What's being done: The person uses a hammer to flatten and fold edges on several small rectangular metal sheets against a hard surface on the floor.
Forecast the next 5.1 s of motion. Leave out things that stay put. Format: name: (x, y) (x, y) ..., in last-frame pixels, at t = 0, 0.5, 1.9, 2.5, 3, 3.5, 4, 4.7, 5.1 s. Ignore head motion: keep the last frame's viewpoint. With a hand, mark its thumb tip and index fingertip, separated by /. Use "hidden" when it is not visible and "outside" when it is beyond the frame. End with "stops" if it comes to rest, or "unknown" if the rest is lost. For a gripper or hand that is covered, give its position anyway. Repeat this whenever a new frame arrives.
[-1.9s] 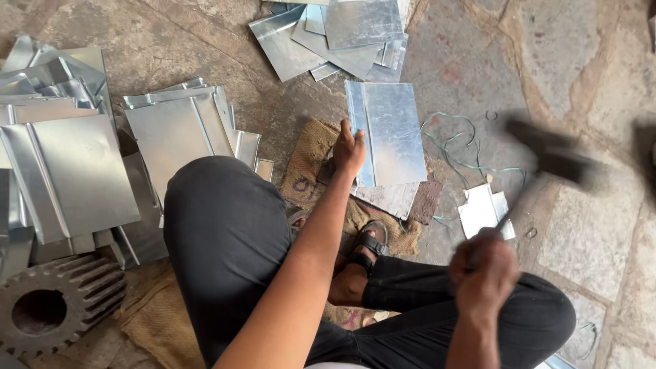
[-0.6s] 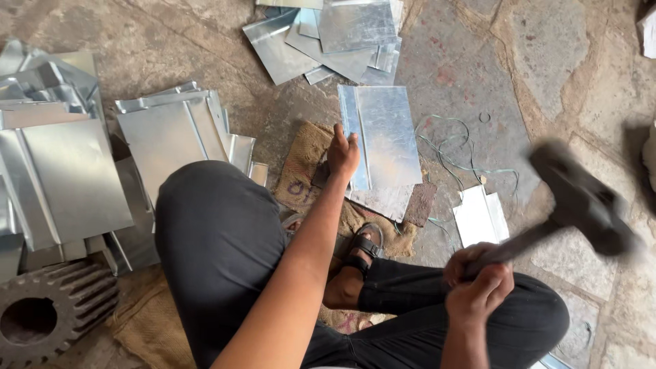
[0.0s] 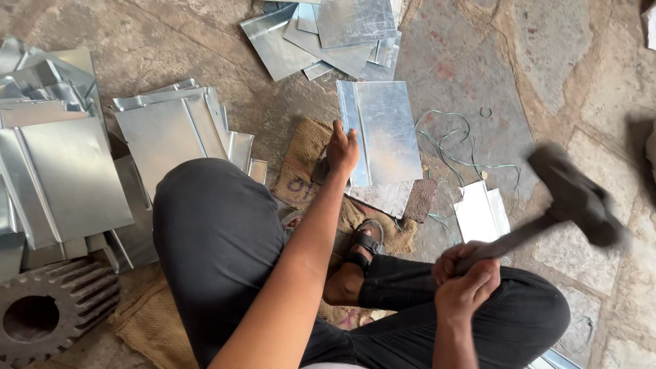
ball-peen hammer: (535, 228) (412, 208) (423, 219) (573, 343) (581, 224) (523, 194) (509, 192) (516, 201) (444, 192)
ribbed metal sheet: (379, 133) (377, 129) (354, 166) (353, 157) stops
left hand: (351, 124)/(337, 117) (352, 124)/(336, 113) (371, 165)/(369, 143) (370, 155)/(367, 132) (365, 161)/(368, 132) (368, 157)/(367, 131) (367, 157)/(367, 130) (377, 156)/(367, 130) (378, 153)/(370, 128)
right hand: (487, 260)/(451, 257) (408, 239)/(401, 255) (407, 246)/(399, 254) (515, 325)/(509, 277) (527, 254)/(494, 251) (494, 243)/(472, 250) (493, 231)/(469, 241) (479, 244)/(459, 240) (435, 231)/(426, 235)

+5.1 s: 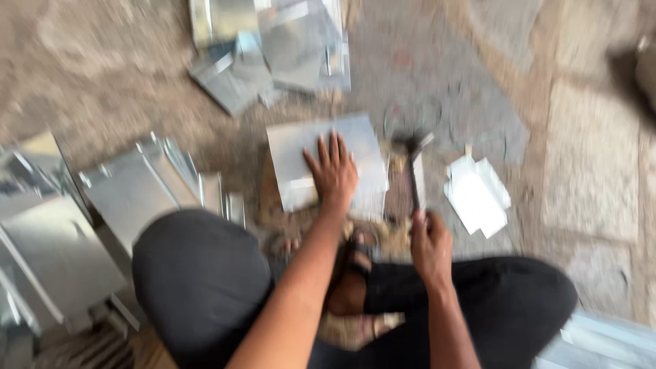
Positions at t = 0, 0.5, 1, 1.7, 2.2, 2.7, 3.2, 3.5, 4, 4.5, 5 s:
ball-peen hammer: (417, 176) (410, 195) (386, 200) (365, 207) (365, 199) (377, 194) (373, 196) (572, 250) (407, 152) (375, 188) (407, 208)
ribbed metal sheet: (326, 162) (326, 164) (326, 159) (342, 152) (327, 150) (327, 148) (330, 144) (329, 138) (323, 127) (324, 136) (323, 133)
left hand: (351, 155)/(338, 134) (349, 159)/(336, 137) (277, 136)/(253, 124) (302, 160)/(264, 161) (307, 144)/(282, 153) (319, 156)/(285, 155) (320, 150)/(292, 152) (317, 146)/(290, 148) (317, 143)/(296, 153) (314, 140)/(289, 145) (312, 143)/(292, 153)
right hand: (417, 216)/(411, 222) (405, 227)/(405, 234) (385, 227)/(390, 228) (372, 233)/(379, 237) (367, 228)/(374, 229) (373, 220)/(380, 212) (375, 229)/(370, 235) (565, 270)/(530, 225) (410, 203)/(406, 225) (383, 215)/(378, 229) (393, 213)/(389, 221)

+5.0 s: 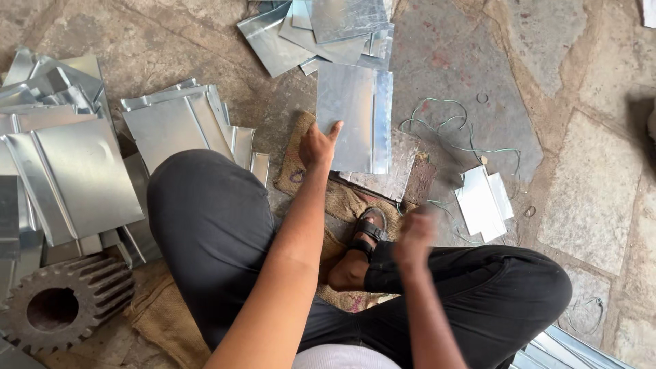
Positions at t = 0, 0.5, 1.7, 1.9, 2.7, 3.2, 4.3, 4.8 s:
ball-peen hammer: (428, 203) (497, 219) (392, 195) (445, 175) (388, 178) (409, 177) (425, 189) (398, 197)
ribbed metal sheet: (353, 118) (355, 122) (353, 119) (357, 121) (349, 116) (350, 114) (345, 131) (348, 135)
right hand: (414, 205)/(406, 213) (456, 242)/(436, 225) (395, 221)/(391, 230) (440, 216)/(424, 225) (402, 200)/(403, 203) (404, 211)/(398, 223) (423, 218)/(412, 225) (404, 222)/(402, 228)

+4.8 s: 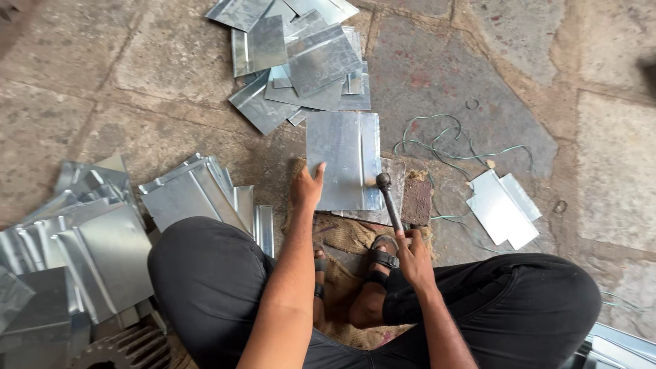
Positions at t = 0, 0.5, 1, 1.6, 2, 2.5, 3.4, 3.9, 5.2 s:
ball-peen hammer: (392, 209) (418, 222) (419, 211) (414, 193) (392, 197) (395, 202) (397, 201) (413, 204) (383, 204)
ribbed metal sheet: (343, 161) (340, 161) (304, 45) (256, 51) stops
ribbed metal sheet: (190, 198) (190, 198) (190, 198) (190, 198) (187, 202) (169, 183) (324, 176) (335, 171) (347, 147)
left hand: (324, 163)/(308, 166) (310, 160)/(304, 160) (300, 56)/(289, 54) (208, 260)/(178, 271) (191, 237)/(187, 253) (144, 204)/(138, 214) (263, 176)/(272, 183) (297, 168)/(270, 181) (315, 150)/(296, 159)
right hand: (400, 232)/(403, 238) (406, 245)/(410, 254) (409, 238)/(412, 243) (394, 221)/(406, 226) (375, 224)/(390, 226) (379, 234)/(390, 237) (383, 231)/(404, 208) (399, 228)/(400, 223) (378, 231)/(383, 233)

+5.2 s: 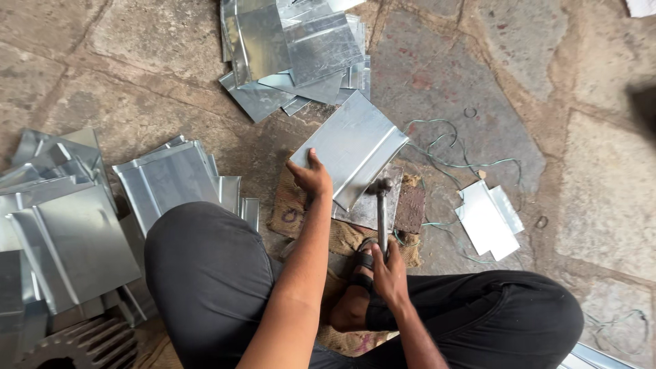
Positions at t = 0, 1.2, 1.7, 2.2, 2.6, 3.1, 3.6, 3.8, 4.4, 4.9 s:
ball-peen hammer: (382, 215) (581, 255) (412, 201) (431, 215) (610, 252) (415, 203) (442, 222) (418, 195) (436, 219) (650, 289)
ribbed metal sheet: (348, 150) (361, 140) (360, 141) (359, 141) (360, 145) (361, 151) (360, 147) (362, 151) (359, 150) (357, 155)
left hand: (313, 149)/(290, 157) (324, 137)/(309, 146) (323, 138)/(305, 144) (321, 140)/(309, 148) (321, 141)/(308, 148) (321, 141)/(303, 144) (320, 145)/(306, 151) (321, 143)/(307, 148) (318, 147)/(305, 153) (314, 150)/(301, 155)
right hand: (375, 244)/(380, 245) (511, 279)/(482, 266) (415, 245)/(407, 260) (421, 243)/(421, 248) (551, 277)/(513, 252) (419, 247)/(410, 259) (425, 230)/(421, 231) (420, 238)/(413, 245) (424, 238)/(422, 235) (590, 285)/(557, 242)

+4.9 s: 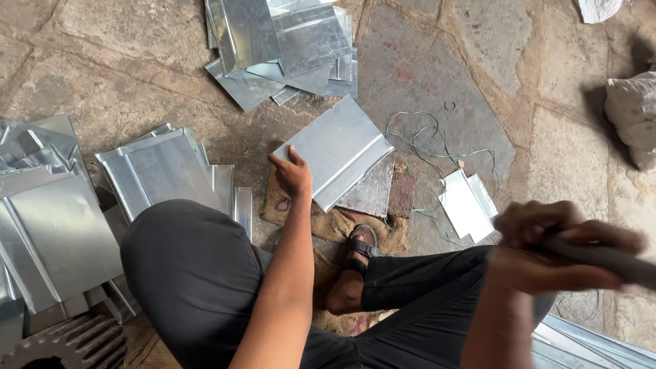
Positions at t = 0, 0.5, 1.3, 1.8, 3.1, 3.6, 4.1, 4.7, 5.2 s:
ball-peen hammer: (610, 261) (507, 154) (595, 167) (405, 189) (417, 184) (522, 176) (402, 202) (407, 200) (398, 203)
ribbed metal sheet: (333, 153) (333, 154) (330, 154) (329, 159) (325, 162) (323, 165) (324, 163) (353, 161) (349, 150)
left hand: (290, 148)/(277, 153) (290, 148)/(275, 153) (284, 149)/(273, 154) (282, 149)/(269, 153) (276, 155)/(266, 162) (274, 156)/(260, 161) (273, 157)/(263, 163) (363, 178)/(360, 157) (358, 166)/(355, 141)
right hand: (561, 262)/(530, 226) (482, 218)/(468, 226) (543, 225)/(511, 217) (408, 221)/(402, 226) (423, 220)/(414, 223) (471, 218)/(451, 213) (399, 230)/(393, 242) (401, 232)/(398, 244) (395, 233)/(392, 231)

